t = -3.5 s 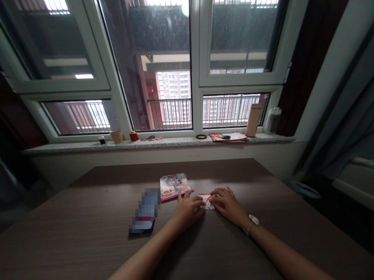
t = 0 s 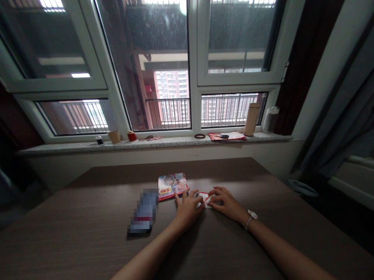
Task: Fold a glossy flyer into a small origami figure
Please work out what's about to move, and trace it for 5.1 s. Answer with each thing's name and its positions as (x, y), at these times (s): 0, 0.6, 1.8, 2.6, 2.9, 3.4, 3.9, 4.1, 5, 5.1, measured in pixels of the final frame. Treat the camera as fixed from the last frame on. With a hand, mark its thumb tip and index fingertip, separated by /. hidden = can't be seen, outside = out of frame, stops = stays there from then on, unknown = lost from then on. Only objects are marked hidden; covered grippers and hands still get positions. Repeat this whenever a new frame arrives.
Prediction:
right hand: (210, 205)/(208, 206) (211, 205)/(209, 206) (211, 200)/(210, 200) (210, 199)/(212, 202) (210, 199)/(212, 201) (210, 198)/(212, 198) (211, 195)/(212, 199) (211, 196)/(212, 197) (214, 201)/(212, 200) (214, 200)/(212, 200)

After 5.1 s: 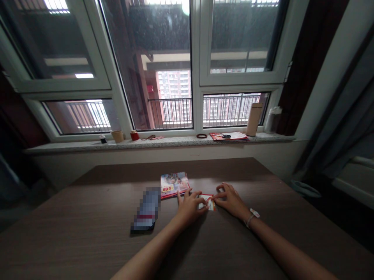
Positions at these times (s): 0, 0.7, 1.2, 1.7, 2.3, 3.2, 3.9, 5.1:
right hand: (215, 200)/(214, 199) (216, 197)/(214, 195) (217, 197)/(213, 196) (216, 195)/(213, 194) (214, 198)/(211, 197) (211, 195)/(211, 196) (212, 208)/(210, 197) (212, 208)/(210, 197)

